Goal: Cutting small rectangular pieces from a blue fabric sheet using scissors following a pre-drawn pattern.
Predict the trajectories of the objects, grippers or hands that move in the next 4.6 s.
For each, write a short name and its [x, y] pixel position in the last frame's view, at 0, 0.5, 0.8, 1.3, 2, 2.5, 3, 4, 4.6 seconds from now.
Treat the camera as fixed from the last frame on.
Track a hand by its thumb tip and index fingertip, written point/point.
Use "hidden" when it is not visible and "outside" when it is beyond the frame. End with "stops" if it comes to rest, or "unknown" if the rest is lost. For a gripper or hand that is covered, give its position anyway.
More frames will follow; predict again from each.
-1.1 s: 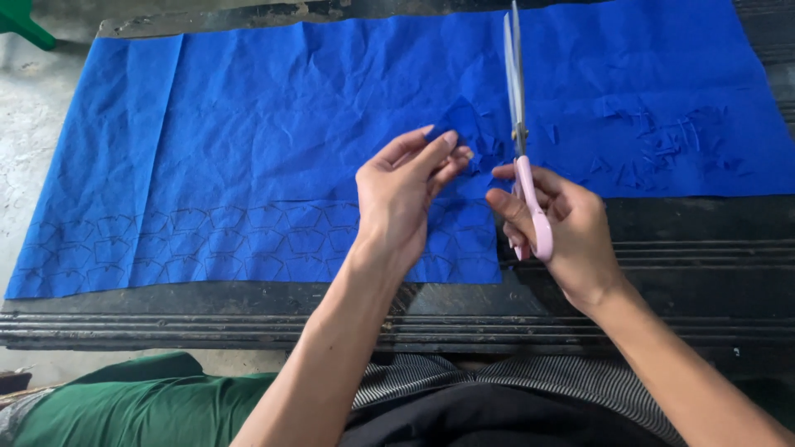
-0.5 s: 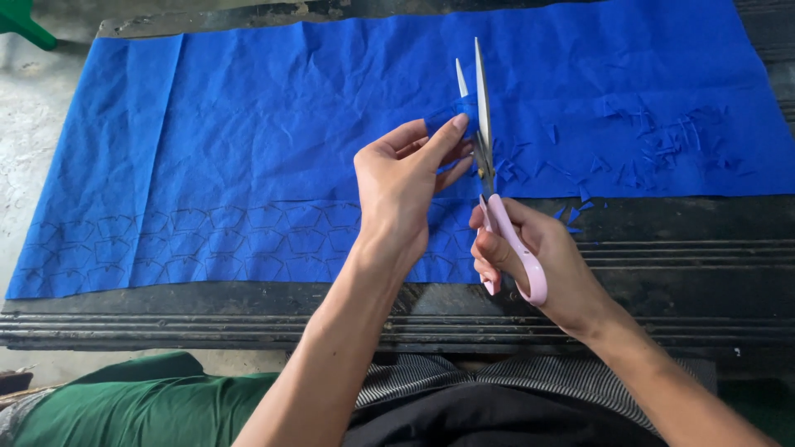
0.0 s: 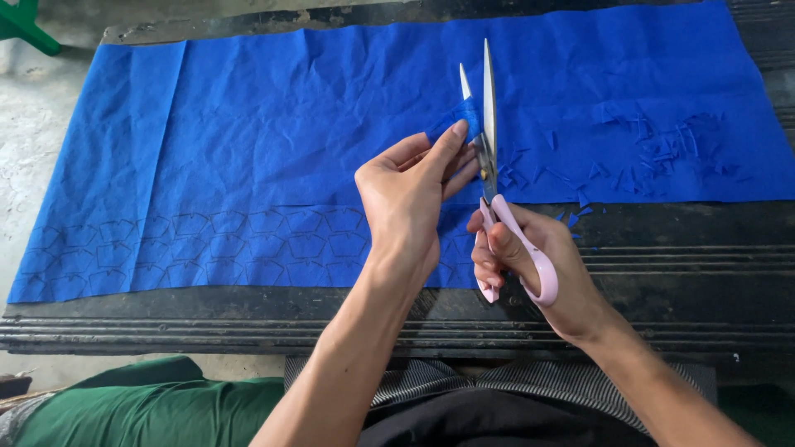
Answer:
small blue fabric piece: [456, 122] [458, 121] [457, 121] [460, 119] [460, 120] [459, 119] [429, 130] [451, 120] [450, 117]
left hand: [465, 121]/[445, 143] [469, 122]/[454, 140] [467, 124]/[453, 140] [465, 119]/[444, 138] [468, 122]/[454, 141] [468, 122]/[451, 138] [442, 134]/[441, 132] [465, 134]/[447, 139] [467, 130]/[450, 137]
right hand: [494, 220]/[471, 237] [494, 216]/[473, 234] [490, 219]/[472, 234] [491, 217]/[472, 232] [488, 216]/[472, 234] [479, 215]/[474, 241] [498, 212]/[482, 233] [490, 224]/[474, 251] [494, 222]/[469, 251]

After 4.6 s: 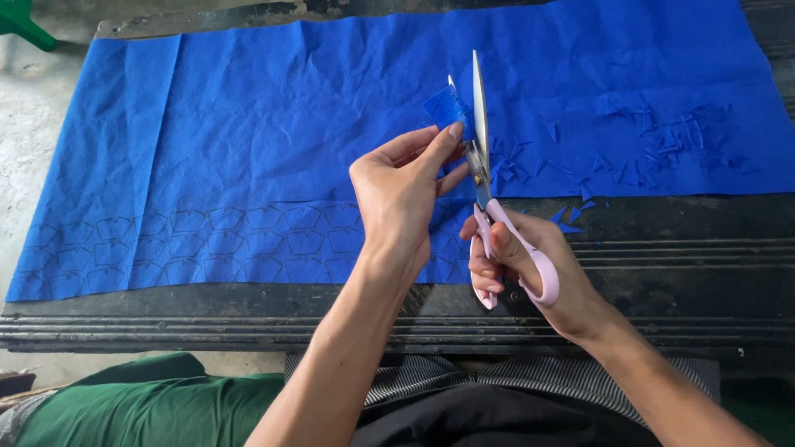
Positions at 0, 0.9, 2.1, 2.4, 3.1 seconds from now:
pink-handled scissors: [482, 187] [481, 184] [485, 185] [501, 178] [485, 186]
right hand: [492, 217]/[468, 247] [488, 211]/[476, 247] [476, 218]/[483, 258] [503, 206]/[484, 237] [486, 226]/[467, 244]

